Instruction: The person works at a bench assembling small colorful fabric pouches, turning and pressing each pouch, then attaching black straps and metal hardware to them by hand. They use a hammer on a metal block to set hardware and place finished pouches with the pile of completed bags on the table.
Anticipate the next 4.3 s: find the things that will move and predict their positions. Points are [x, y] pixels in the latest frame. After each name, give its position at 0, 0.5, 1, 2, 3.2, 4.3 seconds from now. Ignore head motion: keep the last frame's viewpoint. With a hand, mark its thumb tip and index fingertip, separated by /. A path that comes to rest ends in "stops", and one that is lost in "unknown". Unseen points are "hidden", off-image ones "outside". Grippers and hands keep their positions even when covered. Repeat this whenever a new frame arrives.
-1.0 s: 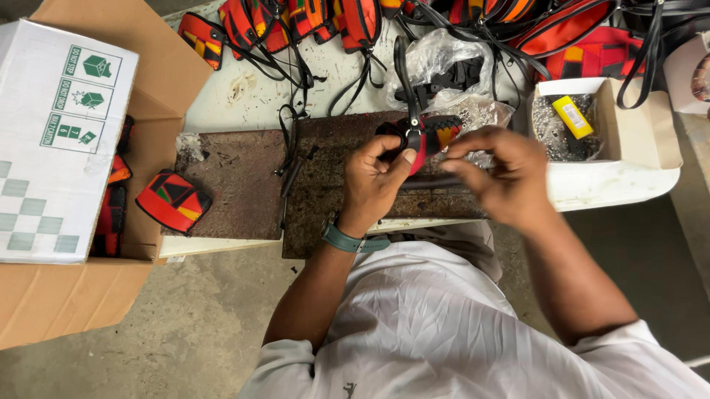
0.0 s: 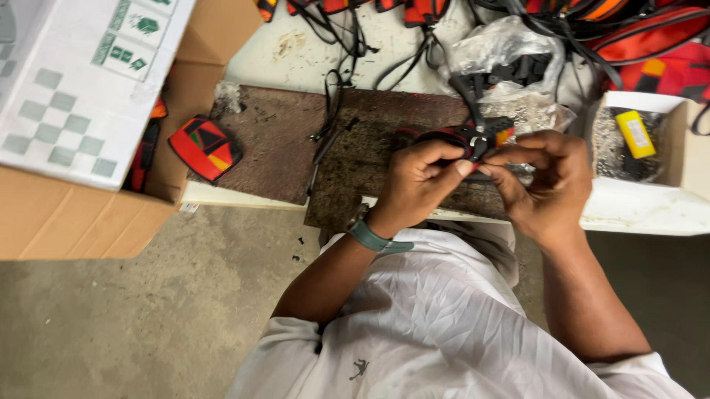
red patterned pouch with black strap: [468, 141] [467, 141] [452, 149] [457, 218] [339, 235] [350, 241]
metal claw hammer: [408, 140] [408, 140] [408, 140] [408, 140] [408, 140] [416, 180]
metal rivet punch: [313, 176] [313, 176] [313, 176] [313, 176] hidden [335, 221]
left hand: [467, 167]/[466, 158] [467, 174]/[464, 163] [468, 189]/[467, 176] [443, 209]/[441, 208] [330, 150]/[324, 148] [344, 226]/[339, 216]
right hand: [487, 167]/[530, 145] [483, 172]/[527, 147] [486, 177]/[518, 131] [487, 242]/[487, 199] [363, 258]/[366, 248] [440, 184]/[448, 164]

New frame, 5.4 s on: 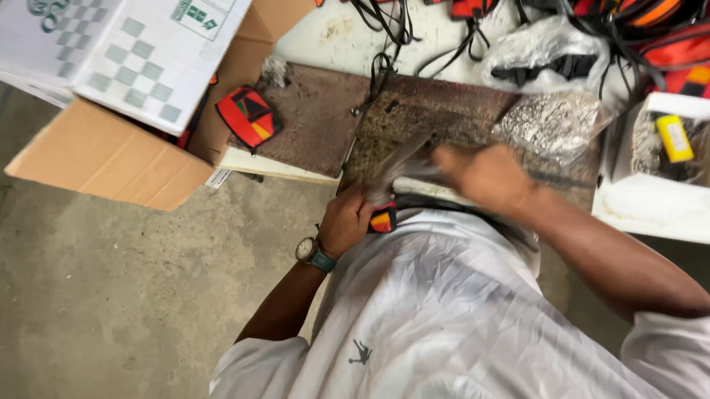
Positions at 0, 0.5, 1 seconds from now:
metal claw hammer: [427, 166] [475, 137] [475, 137]
right hand: [461, 159]/[452, 146] [432, 198]/[438, 166] [358, 194]/[335, 183]

